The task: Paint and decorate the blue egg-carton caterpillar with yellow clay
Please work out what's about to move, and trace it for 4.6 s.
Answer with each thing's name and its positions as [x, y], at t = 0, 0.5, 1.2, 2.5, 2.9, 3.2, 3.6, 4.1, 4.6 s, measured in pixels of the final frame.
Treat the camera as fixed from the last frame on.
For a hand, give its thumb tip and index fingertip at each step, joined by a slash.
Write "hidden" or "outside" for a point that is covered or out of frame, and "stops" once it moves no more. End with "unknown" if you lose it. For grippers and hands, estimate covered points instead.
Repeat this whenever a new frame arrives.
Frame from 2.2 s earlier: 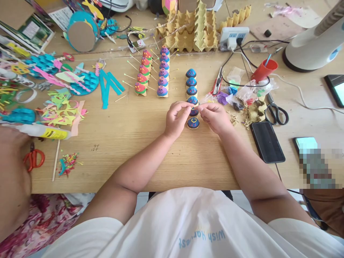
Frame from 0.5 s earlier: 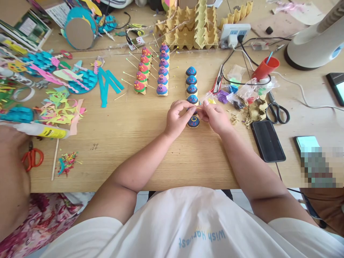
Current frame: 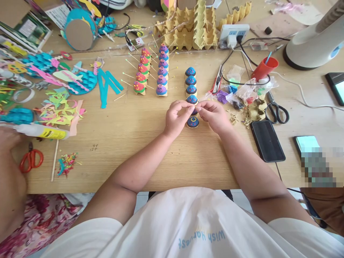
small clear bag of yellow clay: [209, 97] [209, 97] [209, 97] [209, 97] [211, 102] [211, 100] [199, 106] stops
left hand: [194, 106]/[193, 107] [193, 106]/[193, 105] [193, 106]/[192, 106] [188, 102]/[187, 105] [186, 101]/[185, 102] [185, 100]/[185, 102] [187, 101]/[187, 102] [189, 104]/[190, 102] [193, 108]/[193, 106]
right hand: [195, 107]/[196, 109] [197, 106]/[197, 109] [196, 106]/[196, 110] [208, 95]/[207, 96] [208, 104]/[212, 93] [208, 101]/[209, 86] [190, 112]/[194, 91] [190, 114]/[192, 93] [199, 113]/[190, 96]

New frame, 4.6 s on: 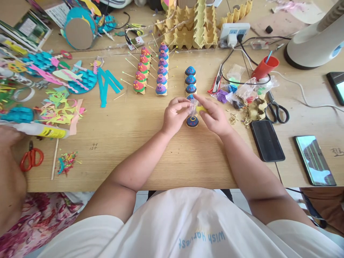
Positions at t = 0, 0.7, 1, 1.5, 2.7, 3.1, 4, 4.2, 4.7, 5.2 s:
small clear bag of yellow clay: [197, 108] [199, 109] [198, 109] [198, 108] [209, 106] hidden hidden hidden hidden hidden
thin strip of yellow clay: hidden hidden hidden hidden [191, 102] [194, 106] [194, 105] [195, 108] [196, 106] [197, 103]
right hand: [198, 112]/[190, 95] [200, 110]/[194, 90] [200, 110]/[193, 89] [199, 108]/[193, 95] [199, 106]/[199, 93] [191, 112]/[189, 105] [194, 109]/[193, 107] [190, 113]/[190, 107] [202, 100]/[200, 113] [203, 97]/[201, 106]

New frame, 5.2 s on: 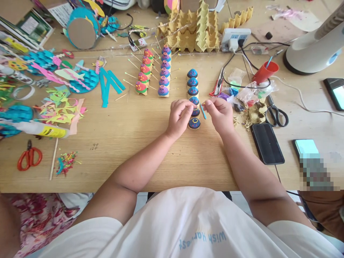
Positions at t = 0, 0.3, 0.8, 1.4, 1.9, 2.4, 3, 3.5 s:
left hand: [193, 105]/[195, 109] [193, 104]/[195, 107] [200, 110]/[198, 108] [194, 107]/[193, 108] [190, 103]/[194, 105] stops
right hand: [206, 99]/[203, 108] [201, 101]/[199, 113] [200, 105]/[198, 118] [193, 111]/[191, 105] [202, 103]/[199, 110] [199, 105]/[198, 105] [201, 102]/[198, 108] [200, 104]/[196, 113]

